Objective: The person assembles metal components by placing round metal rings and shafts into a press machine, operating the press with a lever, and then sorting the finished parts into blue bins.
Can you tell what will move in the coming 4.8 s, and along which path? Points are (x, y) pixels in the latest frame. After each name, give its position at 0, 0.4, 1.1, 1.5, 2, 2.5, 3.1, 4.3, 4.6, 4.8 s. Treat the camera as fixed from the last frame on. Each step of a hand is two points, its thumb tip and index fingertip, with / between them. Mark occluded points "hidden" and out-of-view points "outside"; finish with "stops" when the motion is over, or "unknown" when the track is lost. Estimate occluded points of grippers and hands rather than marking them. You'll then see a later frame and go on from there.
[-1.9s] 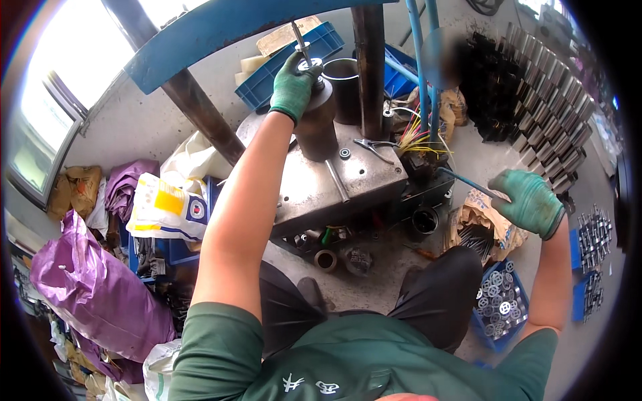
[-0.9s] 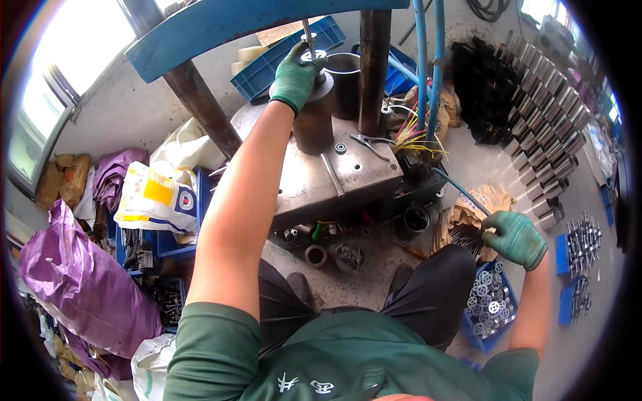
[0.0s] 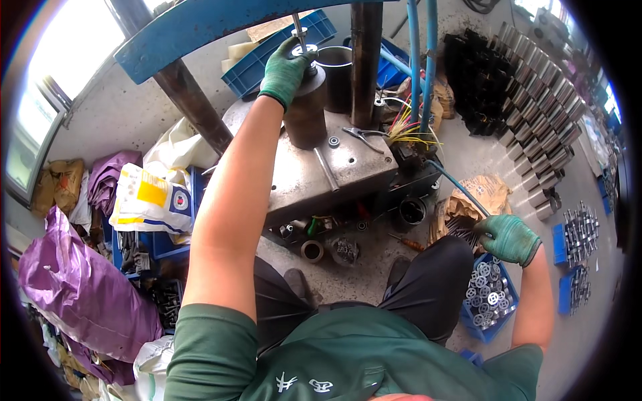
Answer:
blue press lever with ball knob: (462, 188) (482, 155) (462, 193) (460, 186) (463, 186) (464, 188) (478, 169) (478, 180) stops
steel shaft with rotor: (304, 49) (304, 50) (307, 48) (304, 49) (306, 49) (306, 50) (305, 50) (362, 228) (376, 237) (370, 242)
left hand: (317, 51)/(305, 36) (316, 52)/(304, 38) (319, 51)/(314, 46) (316, 53)/(310, 48) (318, 54)/(313, 49) (319, 53)/(314, 48) (318, 54)/(312, 48) (365, 237)/(373, 213) (360, 229)/(378, 210) (332, 207)/(336, 183)
right hand: (486, 238)/(479, 229) (522, 108)/(521, 94) (482, 249)/(477, 242) (487, 234)/(483, 226) (489, 229)/(483, 222) (488, 232)/(482, 223) (511, 143)/(513, 134) (478, 221)/(478, 210) (395, 219)/(374, 220) (378, 217)/(368, 226)

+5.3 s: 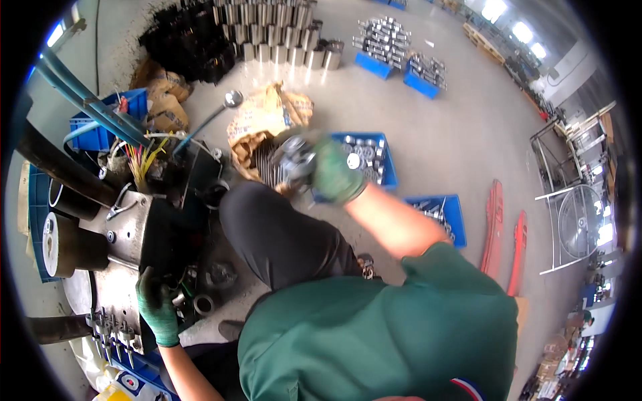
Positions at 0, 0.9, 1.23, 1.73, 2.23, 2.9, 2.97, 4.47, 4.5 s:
steel shaft with rotor: hidden hidden hidden (101, 308) (98, 311) (97, 318) (93, 321) (127, 264) (126, 263)
small ball bearing: (110, 237) (110, 237) (110, 237) (110, 237) (118, 232) hidden hidden (116, 274) (117, 273)
left hand: (161, 286)/(148, 268) (157, 296)/(148, 282) (119, 313)/(106, 309) (112, 343)/(113, 336) (101, 326)/(101, 323) (100, 331)/(93, 320) (100, 343)/(91, 329) (130, 271)/(125, 270) (130, 272)/(125, 270)
right hand: (306, 130)/(280, 142) (401, 196)/(399, 194) (293, 161)/(283, 156) (147, 231)/(139, 228) (136, 233)/(128, 227) (152, 223)/(148, 215) (148, 222)/(144, 215) (99, 221)/(93, 211) (110, 226)/(105, 217)

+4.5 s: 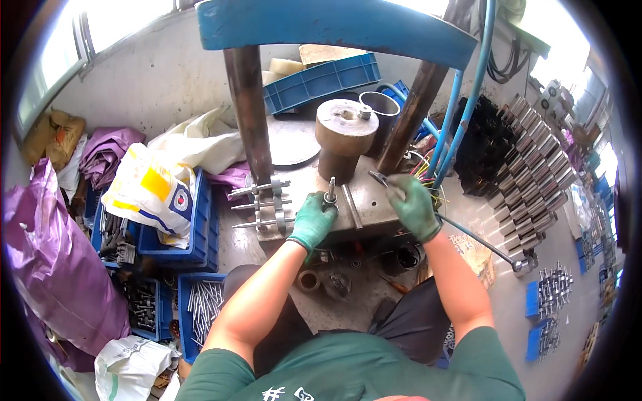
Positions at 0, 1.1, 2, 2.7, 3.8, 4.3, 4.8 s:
blue press lever with ball knob: (480, 239) (480, 239) (459, 225) (460, 246) stops
steel shaft with rotor: (330, 197) (344, 88) (349, 90) (358, 88) stops
left hand: (333, 208)/(327, 200) (357, 94)/(350, 77) (366, 98)/(357, 79) (375, 99)/(364, 80) (372, 95)/(363, 84) (371, 94)/(365, 87) (372, 95)/(367, 88)
right hand: (390, 188)/(390, 177) (381, 241)/(376, 235) (474, 253)/(473, 235) (475, 293)/(476, 290) (481, 288)/(476, 280) (483, 284)/(477, 276) (484, 283)/(479, 274)

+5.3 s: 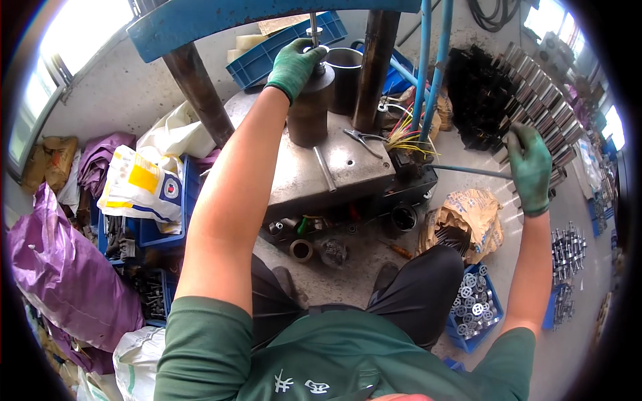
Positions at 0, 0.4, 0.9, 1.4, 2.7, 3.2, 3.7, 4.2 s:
blue press lever with ball knob: (480, 171) (475, 147) (472, 153) (474, 191) stops
steel shaft with rotor: (315, 48) (315, 48) (317, 61) (355, 233) (445, 386) hidden hidden hidden
left hand: (326, 48)/(321, 44) (328, 50)/(323, 44) (327, 76)/(319, 52) (355, 242)/(370, 222) (320, 251)/(340, 244) (316, 253)/(333, 246) (309, 252)/(324, 243) (301, 248)/(312, 241)
right hand: (511, 134)/(514, 126) (499, 84)/(503, 79) (504, 98)/(506, 100) (422, 238)/(437, 212) (440, 389)/(441, 389) (418, 400)/(417, 397) (425, 392)/(423, 396) (425, 387)/(425, 391)

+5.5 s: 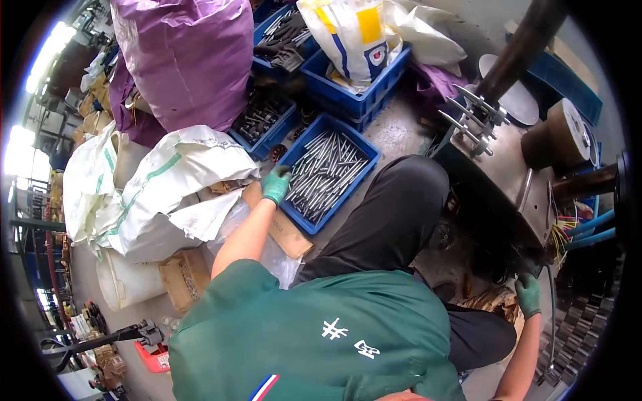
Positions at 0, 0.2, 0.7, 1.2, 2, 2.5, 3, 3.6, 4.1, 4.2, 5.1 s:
stack of bearings in plastic sleeve: hidden hidden hidden hidden hidden hidden hidden (503, 210) (522, 223) (526, 210) (558, 205)
translucent plastic bearing sleeve: hidden hidden hidden hidden hidden hidden hidden hidden (528, 216) (529, 203) (519, 190)
left hand: (288, 173)/(286, 168) (293, 183)/(290, 178) (309, 185)/(302, 177) (253, 220)/(257, 222) (275, 245)/(272, 241) (261, 225)/(258, 217) (292, 220)/(293, 217) (519, 199)/(516, 193) (540, 191)/(536, 193) (541, 185)/(535, 188) (528, 168)/(529, 183)
right hand: (518, 283)/(520, 277) (506, 276)/(504, 271) (511, 285)/(509, 268) (515, 278)/(513, 272) (514, 282)/(512, 276) (508, 284)/(506, 278) (509, 277)/(509, 267) (511, 212)/(514, 197) (534, 220)/(525, 204) (537, 216)/(532, 204) (566, 198)/(584, 194)

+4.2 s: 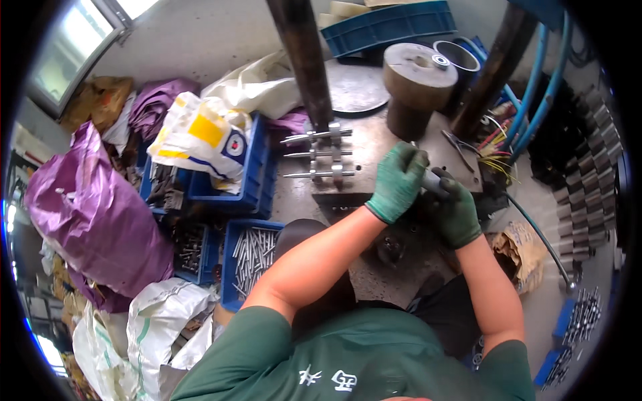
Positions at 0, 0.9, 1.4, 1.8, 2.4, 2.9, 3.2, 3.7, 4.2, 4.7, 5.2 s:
steel shaft with rotor: (333, 133) (333, 133) (333, 133) (333, 133) (333, 133) (333, 133) (333, 133) (339, 134) (376, 163) (403, 147) (407, 153)
stack of bearings in plastic sleeve: (433, 182) (467, 145) (459, 150) stops
translucent plastic bearing sleeve: (427, 178) (409, 176) (427, 168) (420, 187) (303, 112) hidden hidden hidden hidden hidden hidden
left hand: (425, 155)/(423, 160) (402, 150)/(417, 159) (406, 151)/(414, 154) (406, 167)/(411, 171) (262, 105)/(271, 109) (144, 141)/(155, 135) (267, 131)/(276, 133) (301, 125)/(307, 127) (393, 152)/(398, 141) (416, 159)/(409, 150) (405, 169)/(404, 154)
right hand: (446, 181)/(435, 173) (469, 133)/(485, 110) (437, 168)/(438, 153) (432, 185)/(428, 174) (457, 174)/(450, 148) (466, 172)/(464, 151) (482, 154)/(484, 137) (459, 149)/(463, 134) (477, 156)/(481, 148) (462, 84)/(463, 73) (444, 65)/(446, 59)

